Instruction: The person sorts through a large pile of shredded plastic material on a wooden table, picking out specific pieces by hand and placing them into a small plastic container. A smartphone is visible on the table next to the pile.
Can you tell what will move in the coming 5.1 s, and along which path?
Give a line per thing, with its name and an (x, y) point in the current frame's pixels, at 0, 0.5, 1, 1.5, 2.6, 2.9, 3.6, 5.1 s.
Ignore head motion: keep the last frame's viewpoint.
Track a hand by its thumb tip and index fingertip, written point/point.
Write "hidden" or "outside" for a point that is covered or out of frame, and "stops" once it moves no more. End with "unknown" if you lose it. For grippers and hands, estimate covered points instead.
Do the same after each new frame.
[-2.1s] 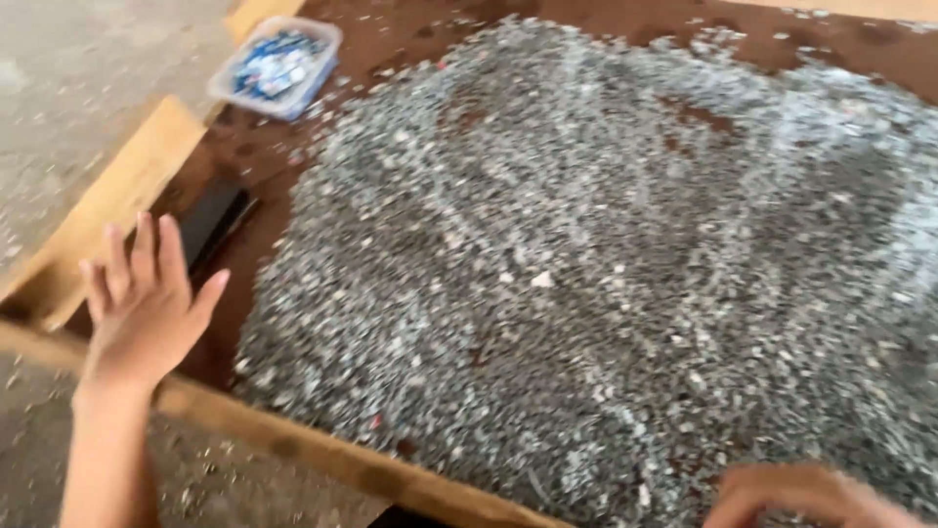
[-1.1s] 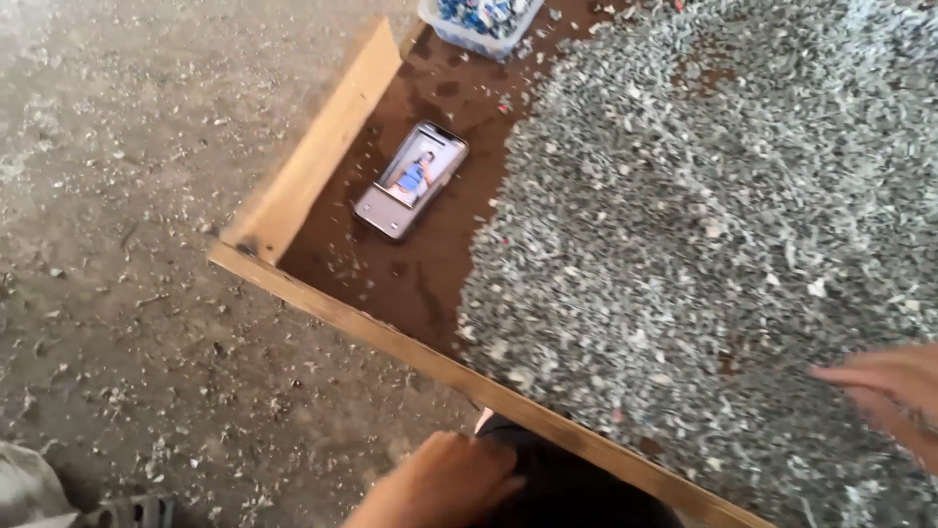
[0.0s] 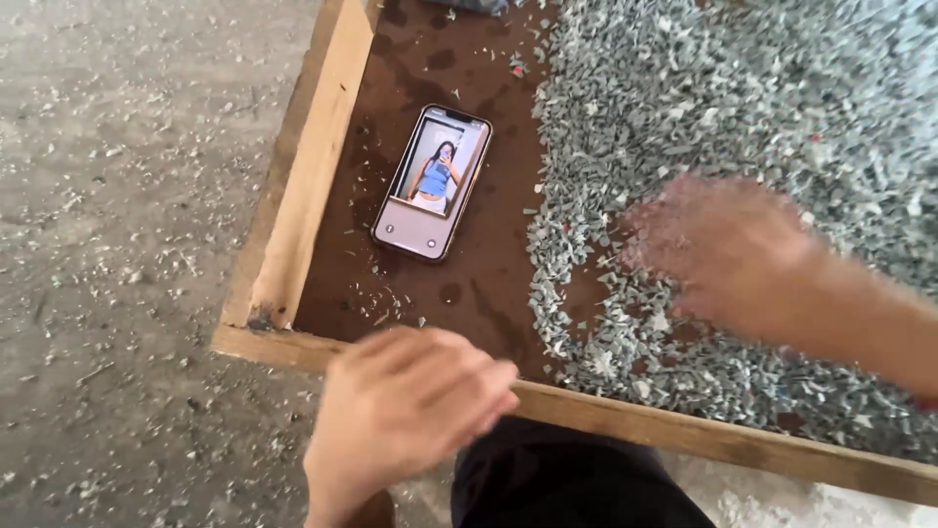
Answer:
pile of gray shredded plastic: (762, 198) (717, 210) (728, 191) (766, 172) (687, 177) (681, 190) (683, 180) (735, 126)
left hand: (517, 394)/(500, 380) (510, 400)/(505, 386) (505, 408)/(506, 395) (499, 408)/(505, 400) (489, 332)/(489, 306) (492, 332)/(490, 313) (502, 328)/(495, 306) (502, 320)/(488, 306)
right hand: (698, 302)/(618, 261) (576, 345)/(581, 331) (569, 340)/(582, 327) (638, 247)/(626, 276) (590, 347)/(596, 339) (609, 363)/(588, 345) (602, 342)/(607, 336) (581, 199)/(564, 111)

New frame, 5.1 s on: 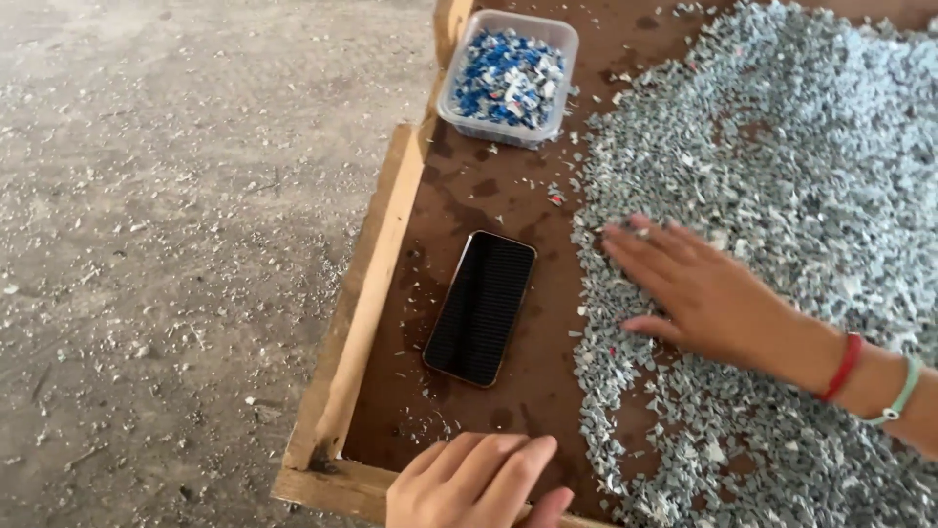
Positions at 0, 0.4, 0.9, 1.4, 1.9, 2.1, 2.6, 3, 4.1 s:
left hand: (572, 473)/(549, 446) (568, 475)/(547, 440) (562, 472)/(545, 442) (569, 476)/(547, 439) (574, 475)/(548, 443) (572, 476)/(548, 444) (569, 471)/(548, 442) (569, 469)/(547, 439) (590, 499)/(567, 483)
right hand: (621, 318)/(602, 238) (764, 200)/(780, 152) (657, 224)/(655, 202) (660, 211)/(657, 191) (653, 211)/(654, 192) (652, 209)/(656, 189) (665, 210)/(656, 188) (652, 211)/(649, 189) (651, 213)/(644, 187)

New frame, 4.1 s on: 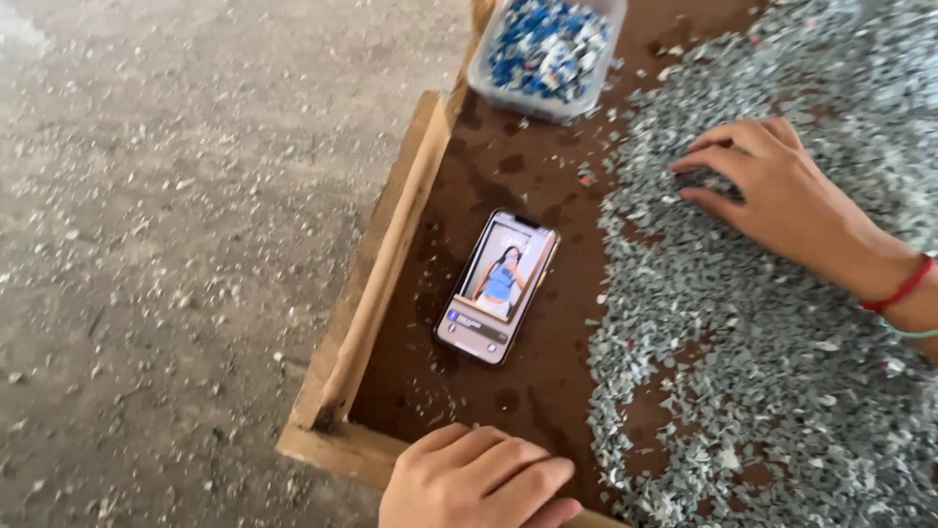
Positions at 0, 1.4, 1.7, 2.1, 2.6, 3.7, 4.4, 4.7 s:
pile of gray shredded plastic: (784, 271) (791, 261) (799, 267) (795, 260) (795, 264) (797, 259) (803, 266) (796, 267)
left hand: (585, 488)/(564, 469) (573, 457)/(567, 451) (584, 471)/(567, 448) (568, 459)/(564, 447) (568, 457)/(566, 448) (557, 461)/(561, 451) (568, 468)/(560, 447) (567, 470)/(561, 450)
right hand: (687, 200)/(682, 172) (752, 325)/(704, 300) (706, 204)/(681, 173) (703, 172)/(689, 165) (720, 207)/(695, 175) (809, 296)/(764, 279) (804, 218)/(787, 209) (760, 244)/(744, 233)

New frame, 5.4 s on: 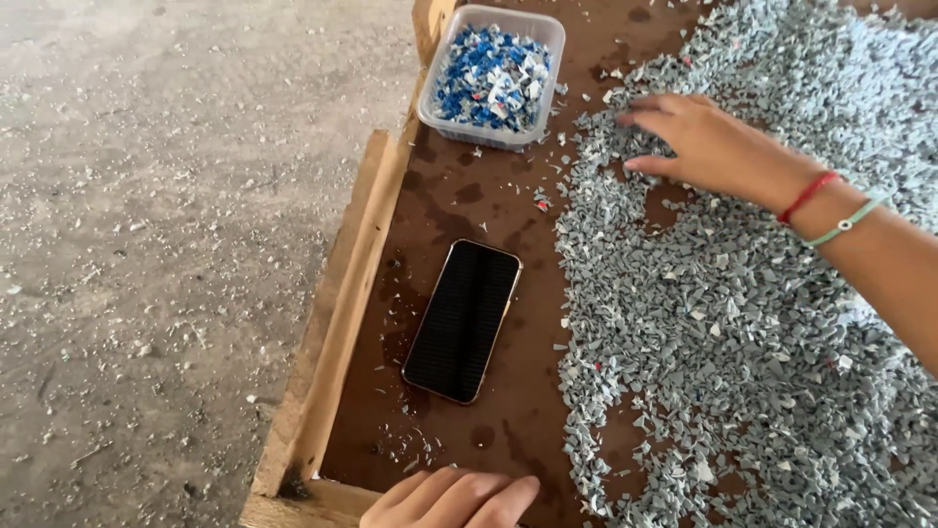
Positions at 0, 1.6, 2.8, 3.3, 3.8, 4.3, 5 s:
pile of gray shredded plastic: (762, 279) (851, 298) (892, 296) (900, 308) (865, 296) outside outside
right hand: (633, 170)/(622, 130) outside outside outside outside outside outside

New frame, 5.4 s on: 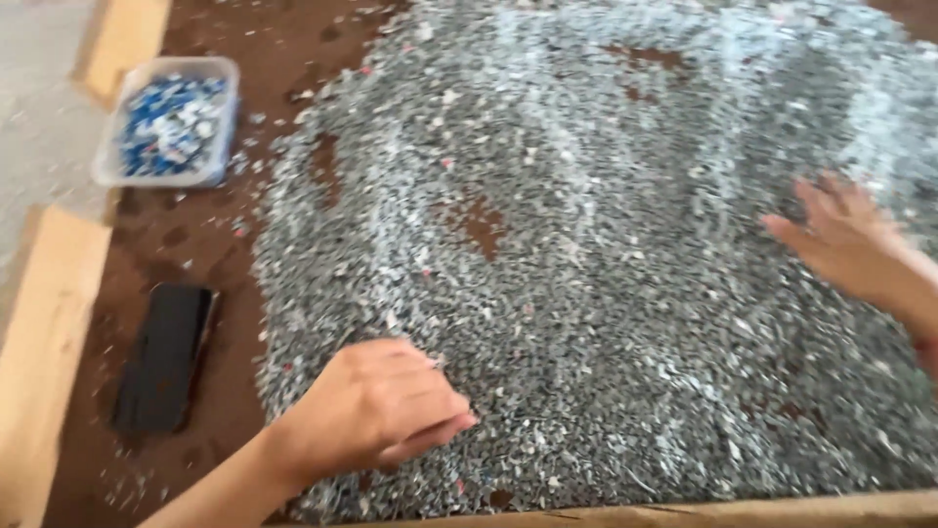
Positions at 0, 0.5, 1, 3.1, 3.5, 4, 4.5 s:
left hand: (476, 418)/(451, 421) (476, 418)/(457, 418) (448, 390)/(479, 375) (447, 393)/(517, 373) (423, 376)/(495, 355) (407, 347)/(473, 318) (457, 388)/(454, 353)
right hand: (766, 221)/(796, 181) (595, 397)/(561, 308) (759, 212)/(777, 163) unknown

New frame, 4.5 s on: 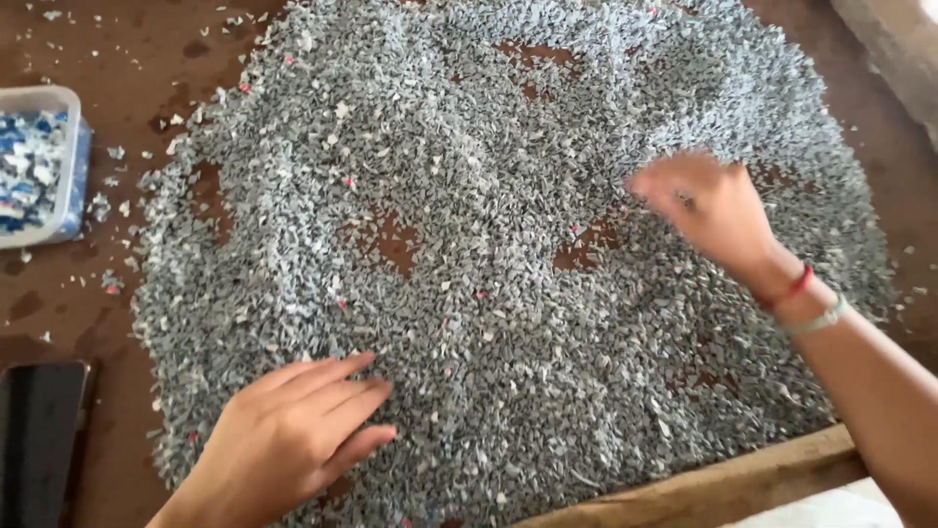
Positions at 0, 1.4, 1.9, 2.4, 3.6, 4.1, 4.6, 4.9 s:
pile of gray shredded plastic: (506, 249) (506, 249) (506, 249) (506, 249) (506, 249) (506, 249) (506, 249) (462, 296)
left hand: (392, 433)/(386, 394) (392, 424)/(376, 423) (393, 424)/(375, 424) (394, 426)/(373, 423) (389, 424)/(378, 426) (379, 401)/(348, 421) (386, 405)/(343, 427) (397, 426)/(354, 439)
right hand: (637, 190)/(630, 182) (722, 171)/(683, 217) (763, 126)/(726, 162) (762, 122)/(722, 129) unknown

